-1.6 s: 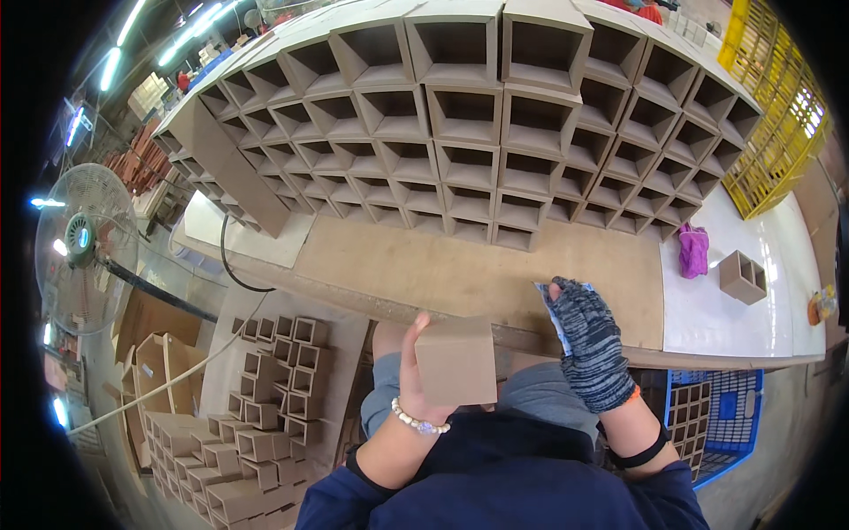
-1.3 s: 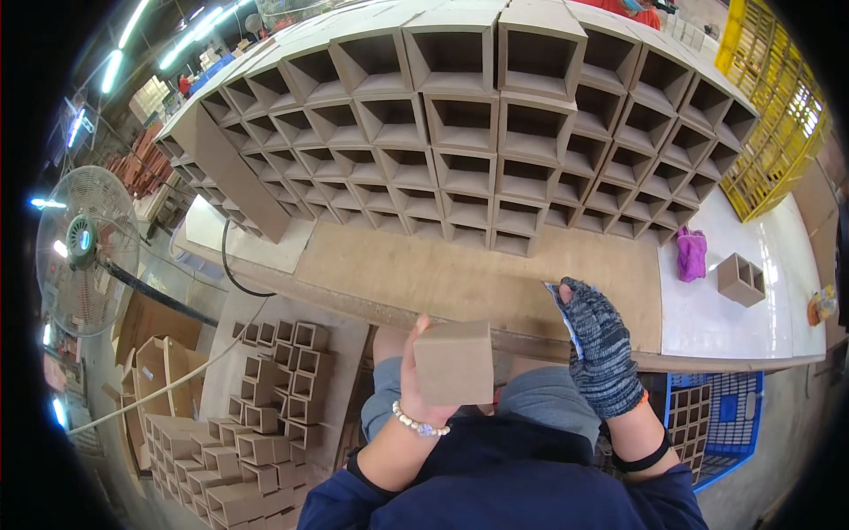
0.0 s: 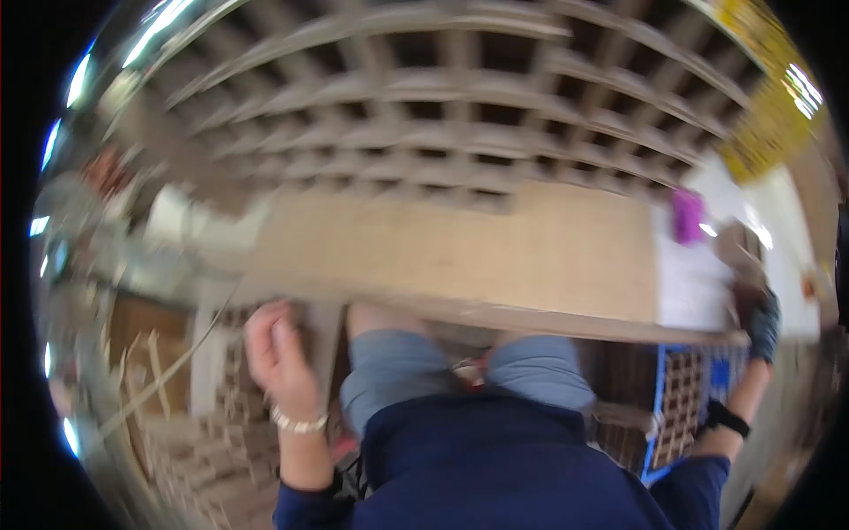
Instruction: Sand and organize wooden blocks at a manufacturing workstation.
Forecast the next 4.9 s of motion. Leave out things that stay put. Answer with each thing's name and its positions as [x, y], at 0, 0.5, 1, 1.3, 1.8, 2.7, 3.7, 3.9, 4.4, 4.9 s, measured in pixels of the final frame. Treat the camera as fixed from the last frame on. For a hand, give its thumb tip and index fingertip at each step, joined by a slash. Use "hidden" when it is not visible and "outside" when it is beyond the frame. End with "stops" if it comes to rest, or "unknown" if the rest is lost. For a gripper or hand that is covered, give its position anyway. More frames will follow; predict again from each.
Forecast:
sandpaper sheet: [753, 272] [719, 269] [655, 265] [613, 270] [607, 269] [617, 275] [594, 256] [577, 254] [559, 248] [566, 245]
hollow wooden block: hidden hidden hidden hidden hidden [232, 315] [239, 396] [246, 389] hidden hidden
left hand: [280, 325]/[284, 314] [252, 371]/[246, 376] [265, 423]/[250, 426] [255, 346]/[238, 347] [247, 310]/[241, 313] [243, 316]/[231, 319] [218, 382]/[214, 386] [263, 352]/[257, 350] [273, 313]/[269, 312] [248, 343]/[238, 340]

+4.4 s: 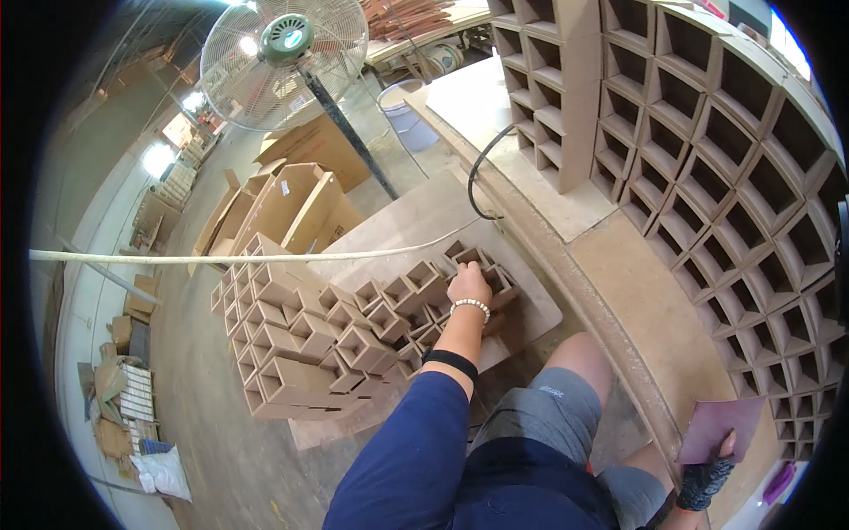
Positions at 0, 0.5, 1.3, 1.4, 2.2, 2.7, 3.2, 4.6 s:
sandpaper sheet: [720, 429] [723, 429] [718, 430] [721, 441] [723, 468] [709, 488] [727, 480] [728, 483]
hollow wooden block: hidden [423, 274] [553, 365] [597, 407] [696, 446] [690, 452] stops
left hand: [481, 278]/[476, 273] [436, 281]/[427, 269] [546, 365]/[554, 350] [582, 410]/[596, 389] [671, 482]/[672, 475] [670, 483]/[666, 479] [665, 475]/[689, 463] [666, 475]/[686, 467]
right hand: [732, 442]/[726, 424] [715, 445]/[733, 423] [723, 445]/[733, 411] [727, 457]/[745, 420] [702, 464]/[725, 436] [691, 482]/[728, 454] [703, 479]/[730, 452] [715, 482]/[731, 458]

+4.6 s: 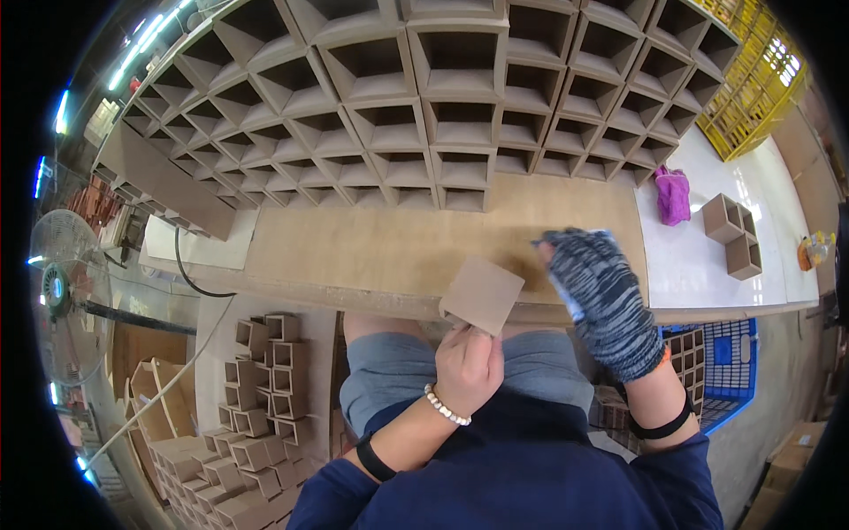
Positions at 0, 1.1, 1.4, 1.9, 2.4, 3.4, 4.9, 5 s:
sandpaper sheet: [573, 272] [563, 273] [567, 264] [591, 244] [539, 268] [557, 287] [576, 243] [575, 243]
hollow wooden block: [482, 297] [483, 300] [484, 301] [497, 319] [471, 287] [484, 293] [469, 301] [462, 293]
left hand: [493, 333]/[495, 311] [494, 334]/[492, 328] [496, 335]/[493, 325] [474, 316]/[488, 319] [482, 330]/[473, 298] [499, 336]/[492, 324] [468, 321]/[462, 304] [471, 324]/[461, 306]
right hand: [556, 286]/[543, 256] [540, 290]/[538, 246] [542, 286]/[537, 243] [592, 268]/[598, 210] [530, 292]/[523, 230] [534, 293]/[526, 252] [593, 263]/[573, 210] [595, 264]/[576, 208]

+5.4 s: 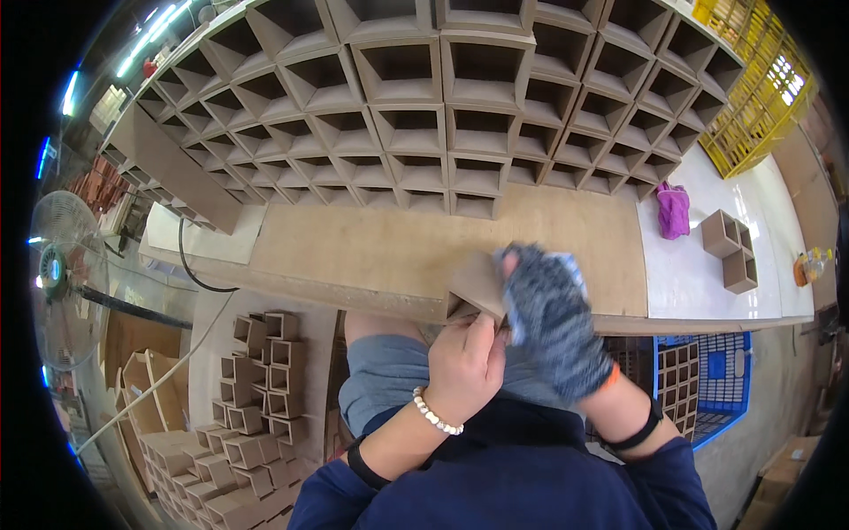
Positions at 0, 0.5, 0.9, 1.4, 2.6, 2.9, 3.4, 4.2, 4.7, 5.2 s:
sandpaper sheet: [541, 291] [520, 304] [564, 267] [565, 270] [547, 277] [545, 286] [544, 315] [542, 317] [524, 320] [571, 273]
left hand: [504, 337]/[492, 288] [493, 337]/[487, 315] [491, 339]/[487, 327] [494, 339]/[492, 321] [494, 344]/[491, 312] [494, 341]/[494, 315] [496, 338]/[497, 323] [497, 339]/[499, 323] [494, 339]/[497, 324] [495, 337]/[498, 311]
right hand: [512, 315]/[508, 260] [493, 321]/[482, 276] [545, 263]/[535, 228] [543, 280]/[545, 244] [520, 294]/[515, 246] [523, 295]/[510, 254] [526, 336]/[510, 304] [528, 345]/[506, 319] [508, 351]/[489, 317] [548, 279]/[544, 235]

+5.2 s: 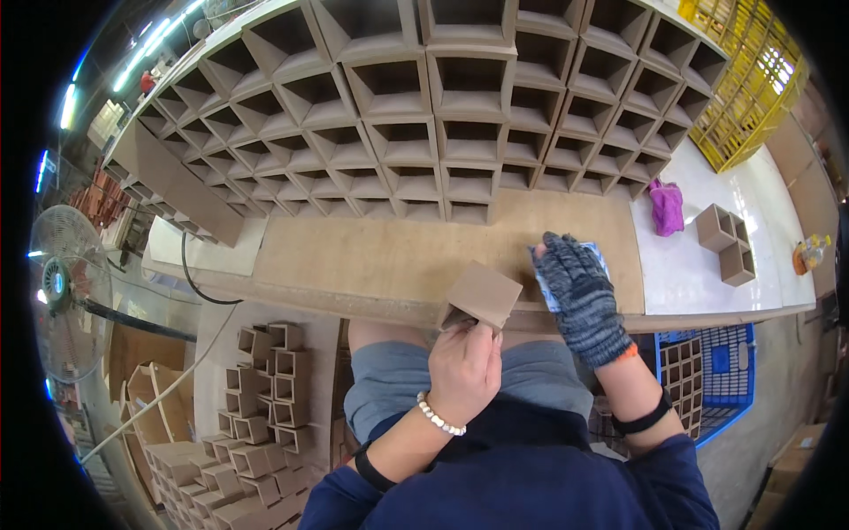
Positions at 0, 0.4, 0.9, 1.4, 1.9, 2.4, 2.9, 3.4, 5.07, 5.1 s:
sandpaper sheet: [566, 274] [505, 384] [515, 312] [528, 300] [535, 299] [565, 262] [581, 254] [564, 255] [496, 344] [497, 330]
hollow wooden block: [480, 298] [476, 293] [466, 298] [473, 302] [476, 300] [485, 300] [481, 307] [460, 302] [463, 341] [461, 343]
left hand: [494, 338]/[496, 313] [506, 343]/[493, 323] [494, 335]/[483, 325] [494, 341]/[490, 327] [500, 344]/[497, 321] [498, 336]/[492, 323] [493, 341]/[487, 328] [482, 338]/[475, 315] [422, 315]/[463, 317] [424, 316]/[465, 318]
right hand: [544, 281]/[539, 238] [485, 420]/[463, 392] [498, 340]/[483, 289] [499, 326]/[485, 282] [507, 323]/[491, 272] [545, 268]/[538, 225] [567, 260]/[555, 221] [576, 266]/[559, 219] [494, 378]/[462, 343] [494, 375]/[462, 340]

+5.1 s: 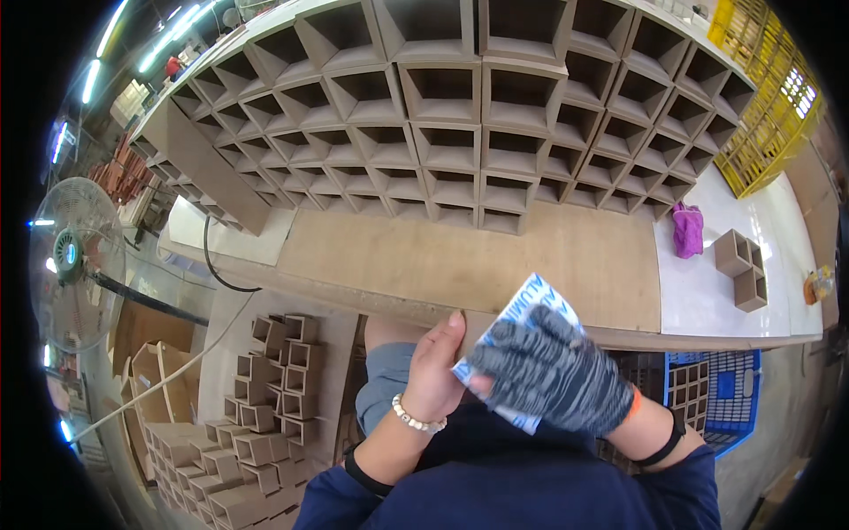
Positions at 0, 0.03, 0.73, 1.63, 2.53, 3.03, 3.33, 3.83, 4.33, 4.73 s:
sandpaper sheet: [519, 351] [520, 338] [531, 342] [520, 335] [518, 357] [520, 332] [568, 276] [541, 301] [513, 354] [518, 354]
left hand: [448, 319]/[487, 324] [450, 320]/[489, 324] [442, 310]/[482, 305] [464, 324]/[487, 316] [453, 323]/[475, 335] [453, 322]/[477, 327] [456, 329]/[478, 317] [466, 315]/[503, 304] [453, 324]/[479, 328] [453, 326]/[479, 326]
right hand: [514, 384]/[487, 348] [513, 381]/[487, 346] [521, 381]/[487, 356] [508, 352]/[489, 331] [511, 383]/[484, 358] [507, 369]/[483, 336] [566, 283]/[550, 246] [530, 314]/[514, 283] [498, 399]/[470, 374] [505, 389]/[478, 360]

